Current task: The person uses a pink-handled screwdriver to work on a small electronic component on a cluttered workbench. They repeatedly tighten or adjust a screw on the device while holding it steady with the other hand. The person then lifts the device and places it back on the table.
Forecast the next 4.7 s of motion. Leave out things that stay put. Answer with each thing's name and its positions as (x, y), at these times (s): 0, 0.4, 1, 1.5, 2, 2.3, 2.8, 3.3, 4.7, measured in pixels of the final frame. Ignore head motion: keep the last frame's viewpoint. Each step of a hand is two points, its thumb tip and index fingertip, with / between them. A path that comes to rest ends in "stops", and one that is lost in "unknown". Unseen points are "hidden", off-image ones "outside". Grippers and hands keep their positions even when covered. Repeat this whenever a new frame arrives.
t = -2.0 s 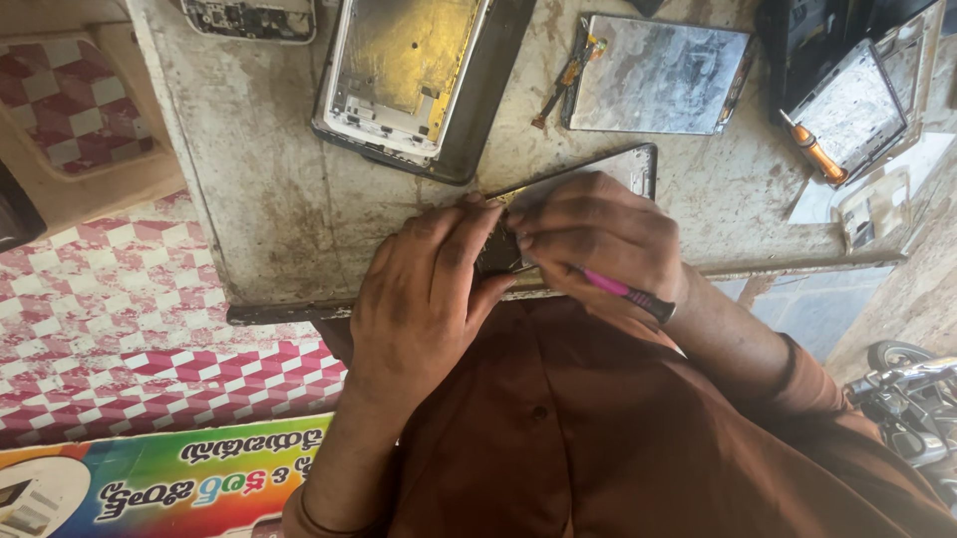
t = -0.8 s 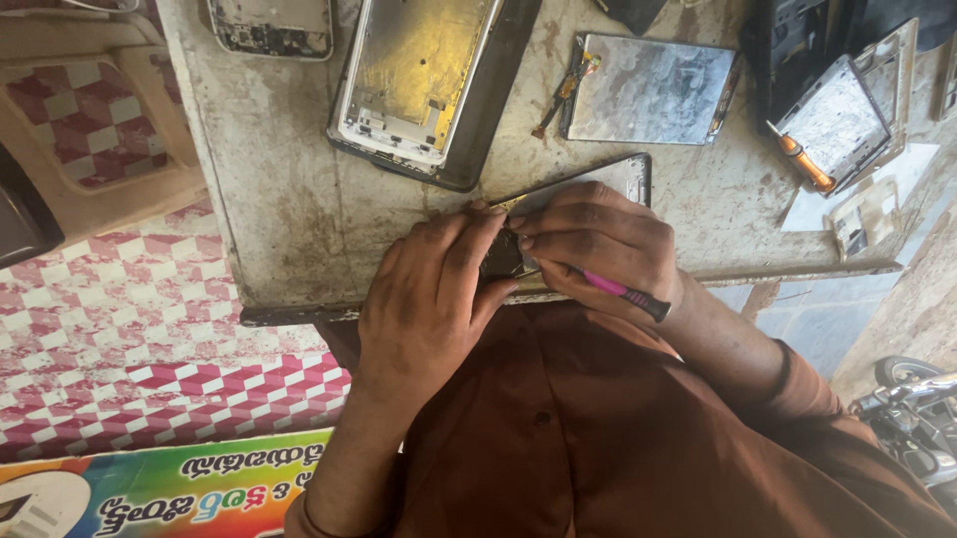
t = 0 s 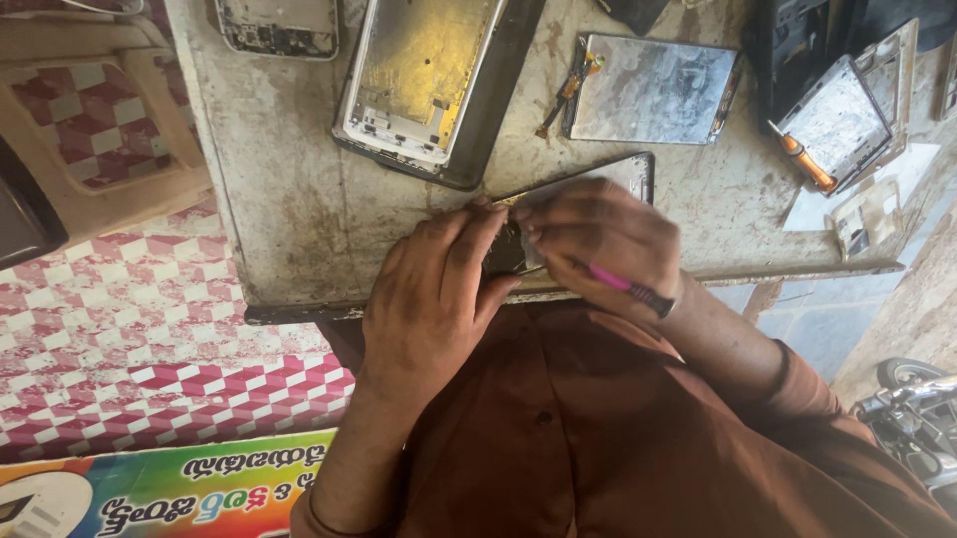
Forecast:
pink-handled screwdriver: (607, 278) (602, 276) (599, 278) (591, 291) stops
right hand: (520, 239)/(531, 242) (526, 236)/(539, 232) (510, 241)/(524, 238) (518, 272)/(523, 260) stops

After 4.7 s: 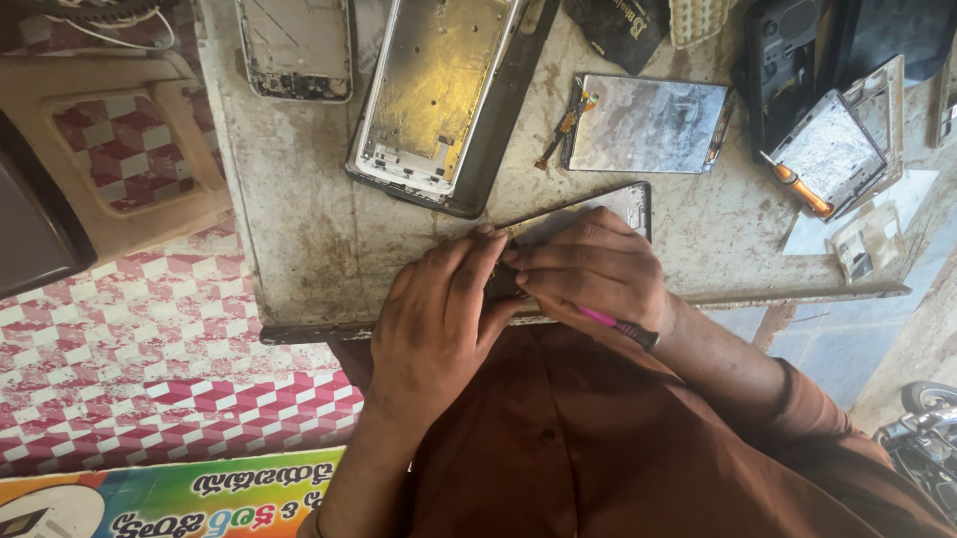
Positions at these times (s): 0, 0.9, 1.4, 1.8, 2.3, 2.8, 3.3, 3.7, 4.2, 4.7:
pink-handled screwdriver: (597, 317) (593, 319) (594, 322) (595, 323) (616, 308) (594, 298) (592, 306) (600, 304) (602, 297) (596, 307)
right hand: (519, 291)/(524, 279) (521, 296)/(522, 286) (523, 301)/(523, 288) (521, 305)/(520, 290) (541, 297)/(554, 273) (517, 269)/(532, 266) (512, 287)/(534, 279) (519, 286)/(541, 277) (517, 266)/(542, 269) (518, 289)/(531, 280)

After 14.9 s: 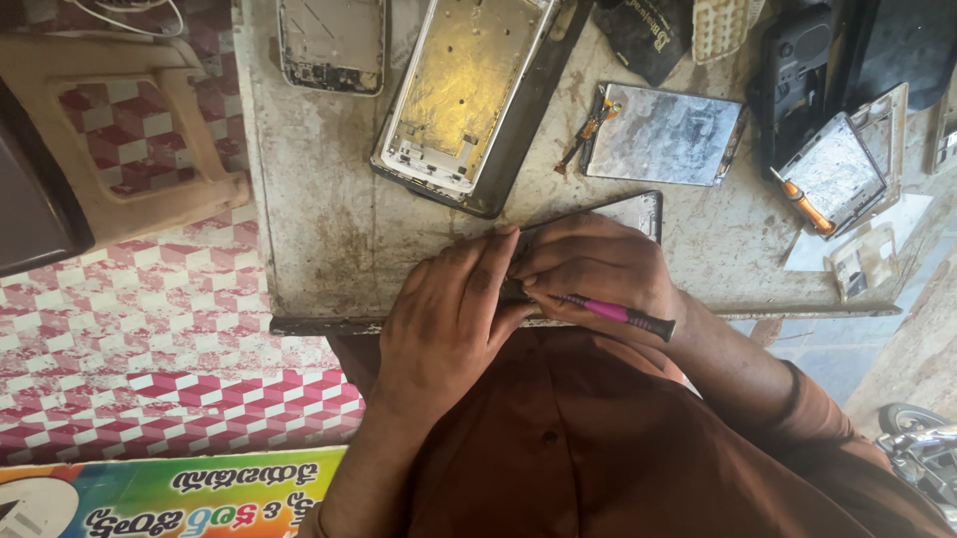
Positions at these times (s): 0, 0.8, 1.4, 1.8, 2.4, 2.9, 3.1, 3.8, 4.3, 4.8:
pink-handled screwdriver: (601, 308) (599, 313) (602, 308) (604, 306) (606, 300) (623, 295) (637, 311) (729, 292) (757, 264) (763, 251)
left hand: (530, 313)/(509, 225) (530, 311)/(509, 226) (530, 311)/(508, 225) (530, 311)/(508, 226) (527, 307)/(506, 225) (530, 304)/(494, 227) (537, 302)/(514, 248) (203, 294)/(191, 298) (216, 271)/(224, 284) (430, 265)/(400, 240)
right hand: (529, 300)/(535, 282) (524, 299)/(535, 282) (526, 297)/(535, 282) (526, 300)/(532, 281) (515, 275)/(538, 269) (533, 273)/(557, 272) (547, 296)/(570, 289) (653, 302)/(657, 263) (731, 241)/(691, 254) (763, 227)/(724, 222)

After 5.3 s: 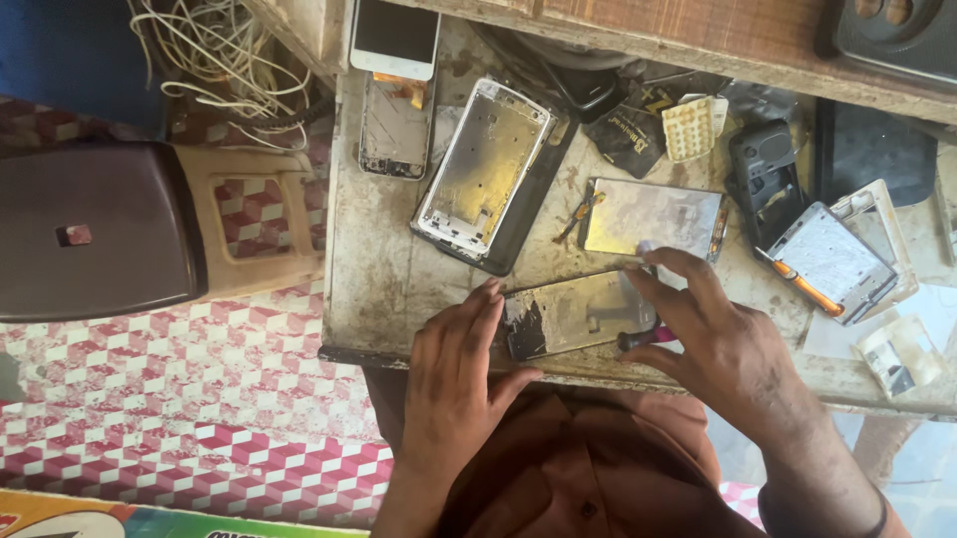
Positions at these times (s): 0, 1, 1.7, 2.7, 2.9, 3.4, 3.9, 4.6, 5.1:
pink-handled screwdriver: (658, 335) (539, 341) (506, 317) (710, 297) (778, 315) (605, 309) (470, 304) (462, 328) (536, 326)
gray phone panel with black edging: (582, 312) (454, 320) (392, 265) (613, 201) (692, 205) (542, 292) (399, 268) (397, 287) (417, 282)
left hand: (545, 372)/(494, 295) (340, 294)/(343, 269) (283, 321)/(251, 272) (446, 341)/(413, 281) (201, 359)/(137, 346) (378, 341)/(408, 318) (428, 337)/(357, 315) (367, 334)/(402, 311) (395, 358)/(376, 343)
right hand: (624, 364)/(632, 272) (520, 367)/(518, 278) (474, 285)/(447, 266) (673, 214)/(677, 224) (757, 244)/(758, 237) (621, 287)/(597, 276) (468, 273)/(410, 277) (468, 318)/(412, 294) (476, 277)/(475, 260)

